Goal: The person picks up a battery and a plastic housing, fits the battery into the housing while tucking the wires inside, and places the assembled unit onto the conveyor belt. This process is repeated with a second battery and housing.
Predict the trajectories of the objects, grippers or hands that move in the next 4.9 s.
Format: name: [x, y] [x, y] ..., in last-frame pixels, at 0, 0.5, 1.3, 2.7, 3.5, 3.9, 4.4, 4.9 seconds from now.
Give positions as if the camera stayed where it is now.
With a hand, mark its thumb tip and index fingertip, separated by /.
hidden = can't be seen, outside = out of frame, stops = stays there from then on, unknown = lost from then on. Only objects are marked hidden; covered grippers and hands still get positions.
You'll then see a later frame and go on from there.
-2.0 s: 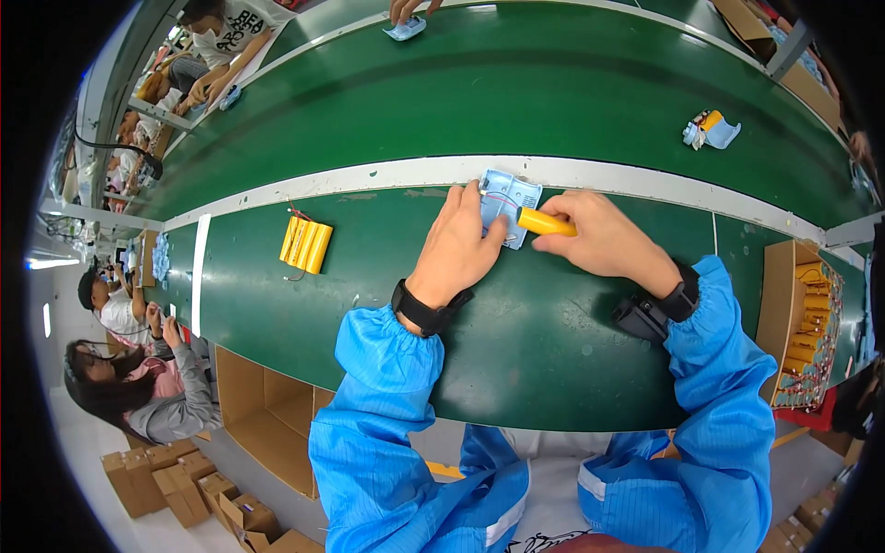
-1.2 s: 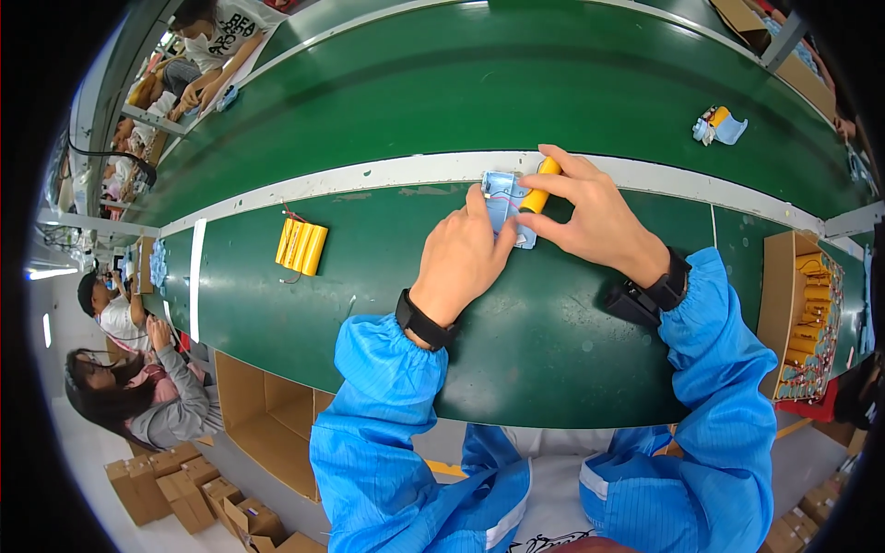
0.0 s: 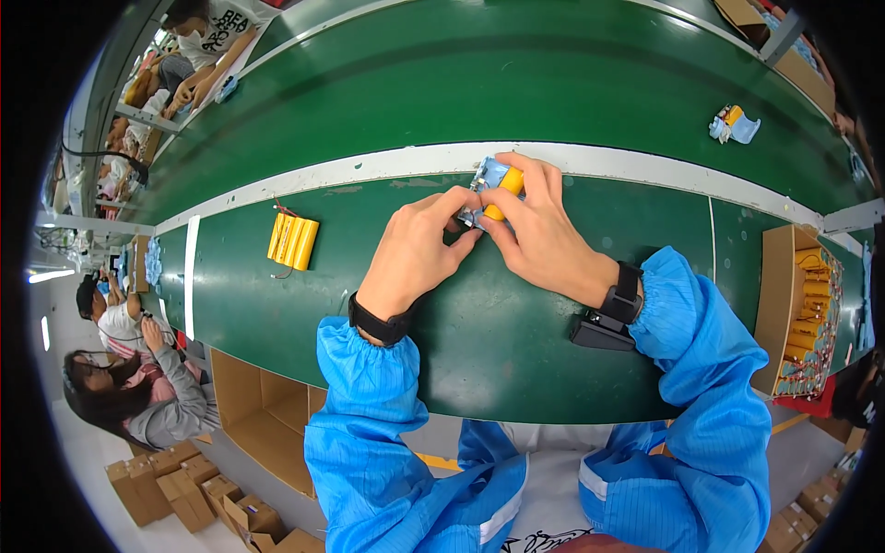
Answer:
yellow battery with wires: [505, 192] [492, 186] [476, 192] [481, 180] [649, 82] [701, 93] stops
light blue plastic housing: [488, 187] [486, 191] [470, 198] [488, 213] [649, 92] [704, 105] stops
yellow battery with wires: [306, 245] [306, 245] [306, 245] [306, 245] [303, 210] [462, 164] [487, 247] [498, 227]
left hand: [476, 234]/[474, 205] [470, 227]/[468, 207] [454, 227]/[459, 187] [491, 196]/[473, 183] [318, 197]/[296, 188] [441, 187]/[440, 167] [461, 206]/[459, 195] [438, 197]/[427, 195]
right hand: [493, 221]/[487, 199] [481, 220]/[489, 176] [478, 225]/[472, 191] [506, 221]/[497, 155] [626, 81]/[666, 61] [484, 200]/[465, 185] [473, 260]/[478, 249] [476, 252]/[486, 247]

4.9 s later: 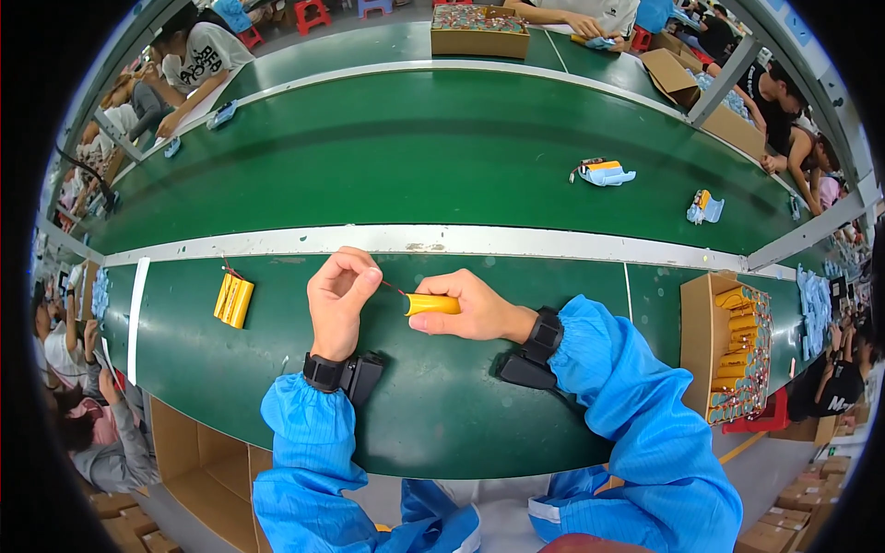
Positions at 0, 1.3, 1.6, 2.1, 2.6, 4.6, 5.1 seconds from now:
yellow battery with wires: [433, 304] [438, 308] [431, 301] [393, 301] [416, 296] [425, 270] [422, 261]
left hand: [381, 275]/[371, 273] [392, 275]/[394, 272] [385, 273]/[385, 274] [339, 258]/[341, 258] [353, 259]/[366, 255] [398, 293]/[385, 303] [394, 295]/[383, 303]
right hand: [414, 326]/[422, 321] [418, 316]/[411, 322] [418, 313]/[408, 310] [413, 326]/[406, 307] [427, 283]/[421, 284] [413, 290]/[432, 266] [410, 291]/[422, 265]

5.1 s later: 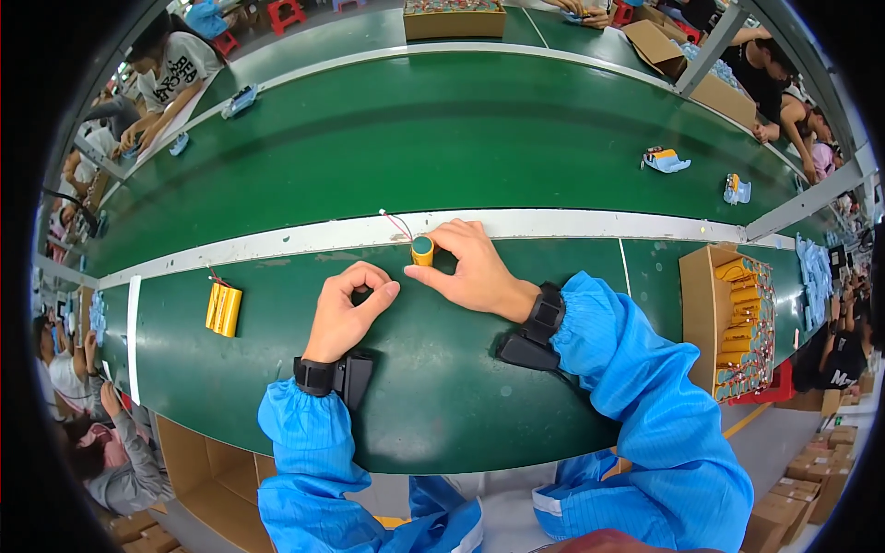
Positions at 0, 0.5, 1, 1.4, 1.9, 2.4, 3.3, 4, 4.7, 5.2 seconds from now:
yellow battery with wires: [423, 250] [427, 259] [406, 297] [382, 277] [380, 278] [379, 284] [384, 290] [381, 290] [357, 273] [344, 270]
left hand: [394, 288]/[383, 297] [404, 287]/[394, 295] [419, 303]/[415, 273] [381, 262]/[385, 251] [383, 263]/[387, 253] [400, 281]/[396, 277] [410, 298]/[406, 295] [408, 295]/[404, 292] [377, 263]/[377, 265] [365, 262]/[365, 262]
right hand: [411, 281]/[421, 253] [421, 280]/[427, 252] [414, 319]/[416, 298] [510, 173]/[478, 179] [509, 178]/[494, 192] [511, 180]/[502, 192] [504, 185]/[496, 193] [503, 181]/[491, 188] [463, 235]/[437, 288] [462, 309]/[437, 355]

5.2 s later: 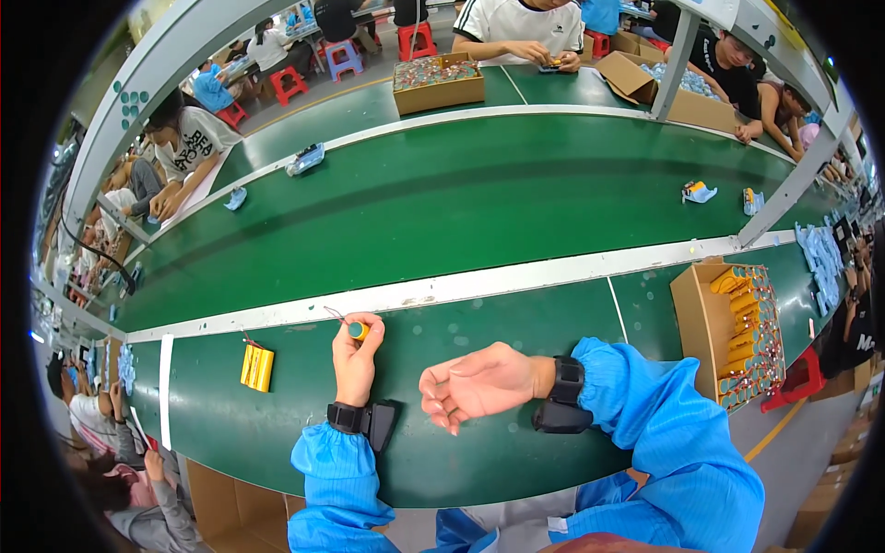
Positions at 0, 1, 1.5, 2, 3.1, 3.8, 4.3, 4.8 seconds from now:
yellow battery with wires: [358, 330] [356, 329] [361, 329] [362, 328] [370, 312] [364, 328] stops
left hand: [377, 325]/[377, 325] [377, 326]/[372, 318] [382, 328]/[376, 317] [384, 327]/[380, 316] [386, 316]/[347, 290] [378, 432]/[372, 413] [327, 320]/[321, 312] [348, 330]/[351, 312]
right hand: [449, 353]/[432, 393] [443, 371]/[432, 393] [444, 353]/[434, 370] [443, 353]/[434, 363] [454, 344]/[437, 352] [450, 339]/[495, 336] [451, 333]/[493, 331] unknown

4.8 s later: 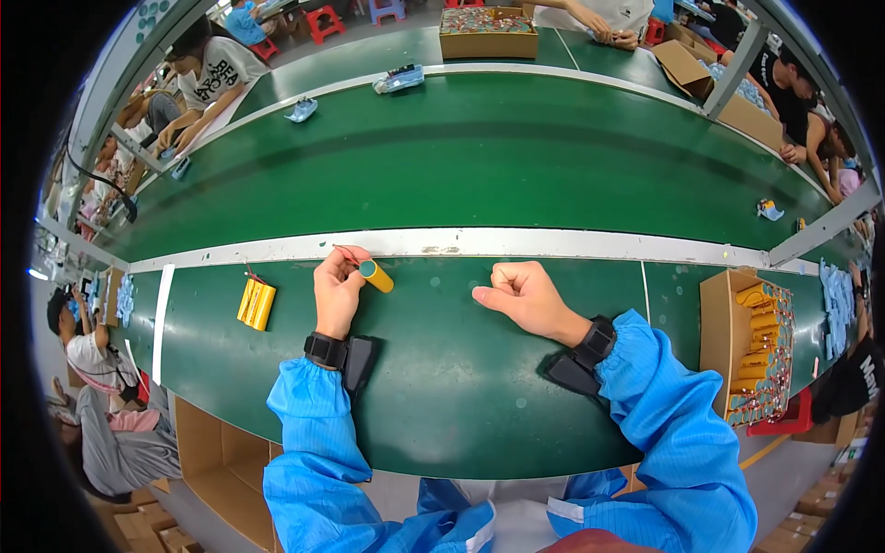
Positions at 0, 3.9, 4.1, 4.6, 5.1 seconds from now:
yellow battery with wires: [376, 276] [380, 274] [380, 274] [377, 277] [504, 274]
left hand: [360, 274]/[365, 256] [370, 279]/[379, 263] [369, 279]/[379, 263] [376, 281]/[385, 261] [502, 304]/[511, 286]

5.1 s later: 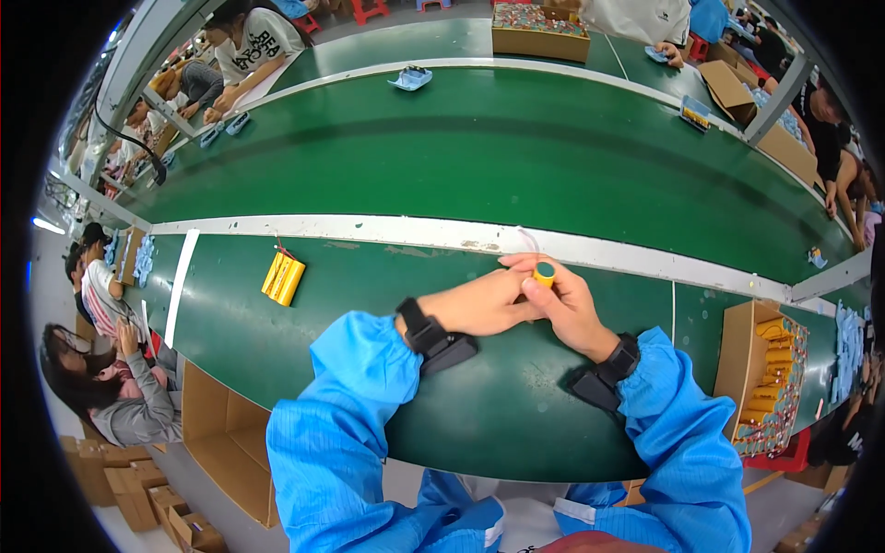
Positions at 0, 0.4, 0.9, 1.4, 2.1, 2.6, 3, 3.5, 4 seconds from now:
yellow battery with wires: [543, 275] [559, 260] [555, 269] [562, 278] [542, 330] [546, 337] stops
light blue plastic housing: [411, 79] [411, 79] [434, 65] [503, 237] [488, 298] [495, 304] [499, 304] stops
left hand: [536, 305]/[546, 289] [417, 112]/[411, 88] [422, 98]/[420, 93] [499, 273]/[500, 261] [493, 306]/[481, 264] [508, 307]/[499, 265] [510, 304]/[499, 283] stops
right hand: [530, 280]/[520, 260] [536, 260]/[536, 256] [534, 266]/[537, 257] [564, 242]/[546, 252] [525, 272]/[512, 283] [516, 287]/[514, 286] [517, 288]/[517, 285] [515, 289]/[516, 288] [517, 283]/[521, 277]

